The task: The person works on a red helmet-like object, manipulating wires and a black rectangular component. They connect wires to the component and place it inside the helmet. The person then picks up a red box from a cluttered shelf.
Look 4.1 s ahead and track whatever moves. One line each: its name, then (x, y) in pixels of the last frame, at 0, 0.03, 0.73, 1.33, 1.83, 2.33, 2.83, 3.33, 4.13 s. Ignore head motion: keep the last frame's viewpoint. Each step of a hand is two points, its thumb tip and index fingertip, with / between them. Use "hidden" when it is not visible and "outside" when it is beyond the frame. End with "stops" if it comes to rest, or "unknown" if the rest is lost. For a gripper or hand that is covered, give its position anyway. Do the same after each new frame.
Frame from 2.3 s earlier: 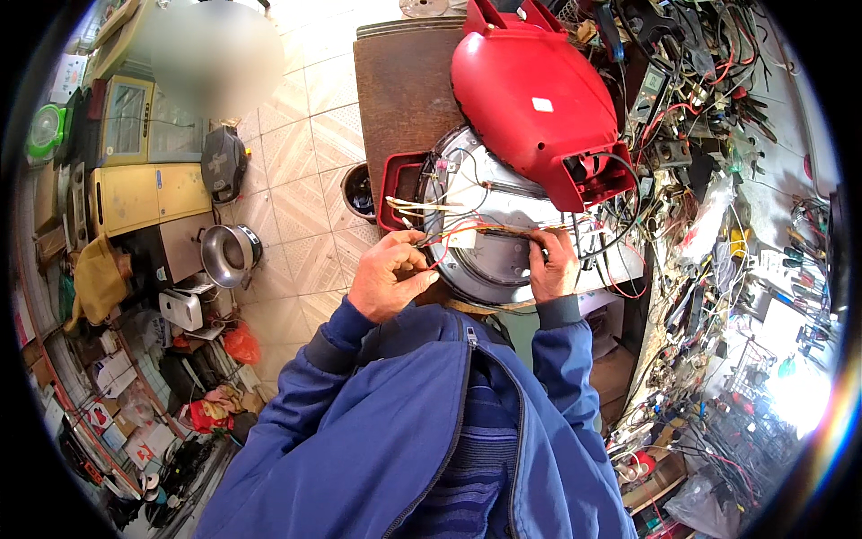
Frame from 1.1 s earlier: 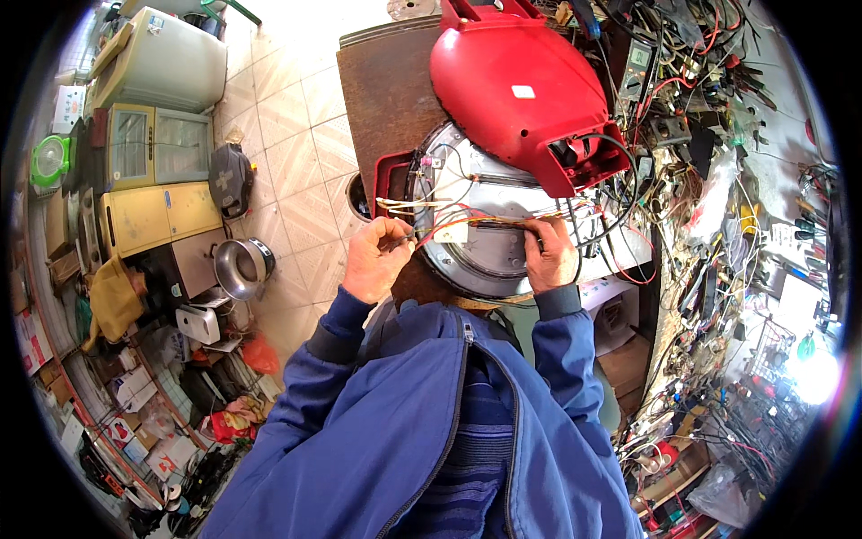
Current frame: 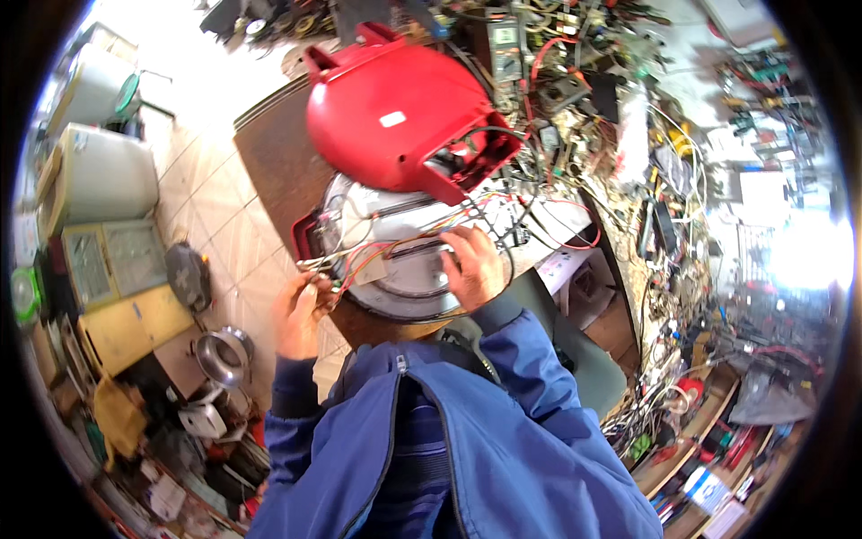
bundle of red and colored wires: (391, 245) (393, 242) (419, 226) stops
green padded chair: (572, 348) (572, 348) (572, 348) (572, 348) (567, 406) (568, 397) (565, 389) (567, 372) (566, 320)
left hand: (309, 285)/(316, 273) (311, 285)/(318, 273) (302, 289)/(302, 272) (365, 331)/(359, 334) (372, 327)/(357, 322) (374, 338)/(357, 327) (378, 341)/(362, 330) (378, 343)/(363, 334) (355, 311)/(344, 306)
right hand: (450, 253)/(450, 235) (451, 256)/(451, 238) (499, 369)/(497, 362) (531, 452)/(541, 456) (555, 446)/(568, 450) (555, 438)/(562, 442) (554, 437)/(561, 443) (542, 427)/(549, 434) (517, 384)/(522, 375)

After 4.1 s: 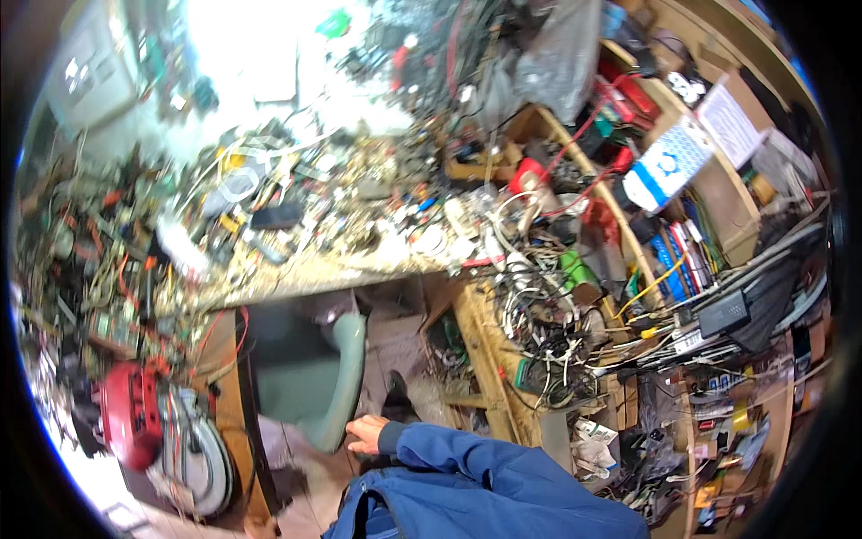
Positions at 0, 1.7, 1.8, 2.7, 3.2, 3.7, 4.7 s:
green padded chair: (310, 371) hidden hidden (338, 216) stops
long red and gold box: (630, 89) (630, 89) (630, 89) (625, 87) (621, 103) (531, 217) (400, 218)
left hand: (273, 516)/(268, 520) (356, 268)/(349, 275) (370, 262)/(363, 273) (366, 281)/(358, 299) (386, 259)/(380, 275) (399, 252)/(394, 266) (363, 214)/(345, 214)
right hand: (352, 444)/(356, 431) (629, 119)/(641, 114) (632, 123)/(645, 119) (641, 113)/(658, 119) (636, 140)/(654, 140) (553, 280)/(574, 265) (436, 258)/(443, 225)

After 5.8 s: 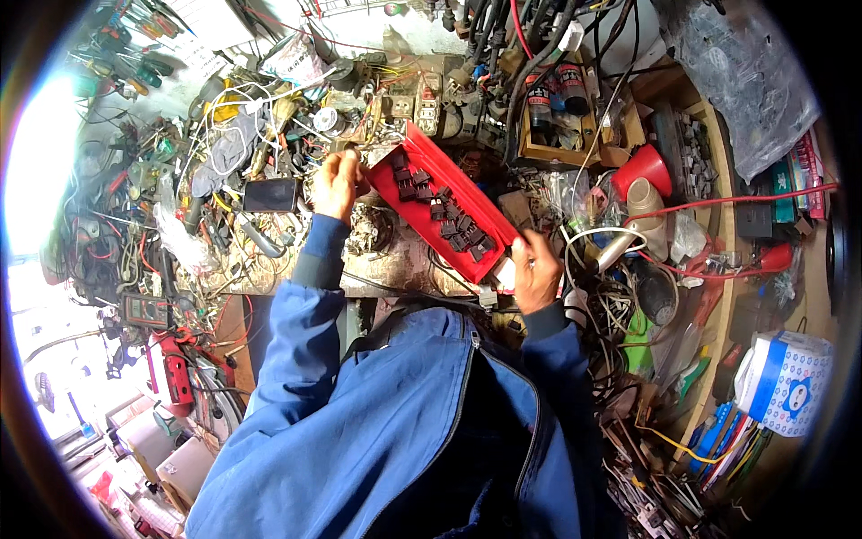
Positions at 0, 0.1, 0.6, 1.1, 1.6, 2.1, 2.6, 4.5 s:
long red and gold box: (438, 206) (444, 204) (441, 205) (422, 206) (470, 232) (470, 216) (458, 219) (337, 163)
flat red and white box: (812, 175) (812, 175) (812, 175) (812, 175) (812, 175) (812, 175) (804, 149) (523, 299)
left hand: (357, 154)/(362, 157) (369, 181)/(369, 178) (411, 280)/(410, 274) (369, 225)/(366, 230) (447, 242)/(458, 230) (453, 218)/(468, 219) (443, 227)/(454, 227) (327, 171)/(337, 177)
right hand: (516, 243)/(521, 234) (529, 227)/(531, 223) (500, 248)/(517, 228) (452, 261)/(473, 222) (484, 303)/(526, 262) (814, 250)/(808, 239) (817, 184)/(820, 210) (565, 362)/(572, 339)

